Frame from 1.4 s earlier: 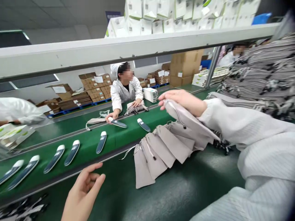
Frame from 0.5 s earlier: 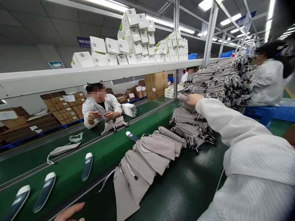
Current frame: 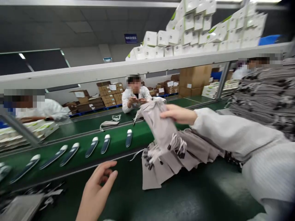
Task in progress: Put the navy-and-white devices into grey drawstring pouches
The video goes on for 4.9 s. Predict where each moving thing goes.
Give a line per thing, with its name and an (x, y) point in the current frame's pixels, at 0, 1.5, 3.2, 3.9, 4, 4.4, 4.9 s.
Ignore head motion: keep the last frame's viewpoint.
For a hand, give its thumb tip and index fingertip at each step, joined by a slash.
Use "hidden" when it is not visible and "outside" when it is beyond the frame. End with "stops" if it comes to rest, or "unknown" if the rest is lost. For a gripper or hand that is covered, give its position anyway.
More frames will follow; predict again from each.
bunch of grey drawstring pouches: (161, 130) (126, 196) (130, 189) stops
navy-and-white device: hidden hidden hidden hidden (164, 124) (143, 121) hidden
grey drawstring pouch: hidden hidden (130, 185) (130, 185) (130, 185) (126, 181) (119, 186)
left hand: (115, 171)/(113, 164) (124, 167)/(127, 170) (127, 165)/(127, 161) (118, 168)/(119, 171) (118, 169)/(120, 172) (122, 161)/(121, 164) (115, 156)/(111, 158)
right hand: (160, 117)/(155, 113) (141, 121)/(140, 116) (187, 104)/(183, 107) unknown

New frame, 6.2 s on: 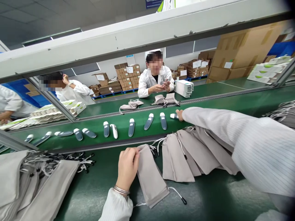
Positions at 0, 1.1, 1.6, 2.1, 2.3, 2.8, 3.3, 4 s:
grey drawstring pouch: (150, 174) (152, 173) (192, 145) hidden hidden hidden hidden hidden
navy-and-white device: hidden hidden hidden (181, 114) (183, 111) (136, 136) hidden hidden
grey drawstring pouch: hidden hidden (152, 175) (152, 175) (152, 175) (151, 174) (175, 158) hidden
left hand: (138, 154)/(139, 157) (118, 146)/(117, 149) (138, 154)/(139, 151) (138, 153)/(138, 157) (137, 153)/(136, 157) (138, 148)/(135, 152) (127, 149)/(123, 144) (136, 154)/(137, 157)
right hand: (167, 110)/(167, 109) (173, 149)/(181, 157) (179, 119)/(181, 123) (182, 117)/(181, 113) (179, 110)/(178, 106) (136, 136)/(132, 133) (200, 129)/(195, 138) (182, 107)/(185, 109)

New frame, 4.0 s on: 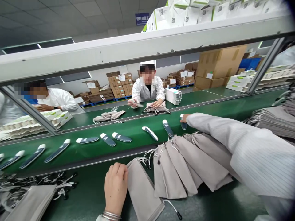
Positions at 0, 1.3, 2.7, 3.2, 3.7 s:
grey drawstring pouch: (143, 191) (146, 167) hidden hidden hidden
grey drawstring pouch: hidden (144, 188) (144, 188) (142, 192) (141, 197)
left hand: (125, 170)/(127, 173) (107, 172)/(104, 168) (128, 168)/(128, 171) (134, 170)/(130, 174) (130, 163)/(127, 168)
right hand: (172, 116)/(175, 117) (188, 148)/(191, 160) unknown

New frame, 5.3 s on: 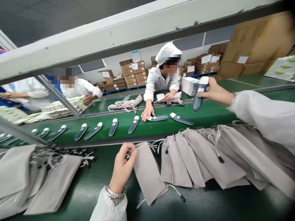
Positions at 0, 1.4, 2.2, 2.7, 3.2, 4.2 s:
grey drawstring pouch: (148, 172) (289, 148) hidden hidden hidden hidden
navy-and-white device: hidden hidden (202, 108) (143, 129) hidden hidden
grey drawstring pouch: hidden (148, 164) (151, 173) (151, 173) (158, 144) hidden
left hand: (136, 150)/(135, 153) (140, 151)/(137, 146) (138, 151)/(139, 154) (145, 151)/(143, 153) (129, 144)/(128, 142) (138, 153)/(139, 148)
right hand: (195, 95)/(200, 82) (238, 112)/(241, 120) (201, 110)/(197, 104) (140, 124)/(139, 117) (175, 124)/(180, 133) (177, 116)/(180, 115)

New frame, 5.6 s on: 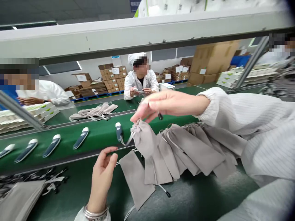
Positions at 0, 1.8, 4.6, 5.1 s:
grey drawstring pouch: (137, 180) (123, 177) hidden hidden
grey drawstring pouch: hidden hidden (105, 155) (126, 180)
left hand: (116, 153)/(115, 149) (125, 158)/(122, 161) (92, 164)/(93, 163) (113, 167)/(116, 159)

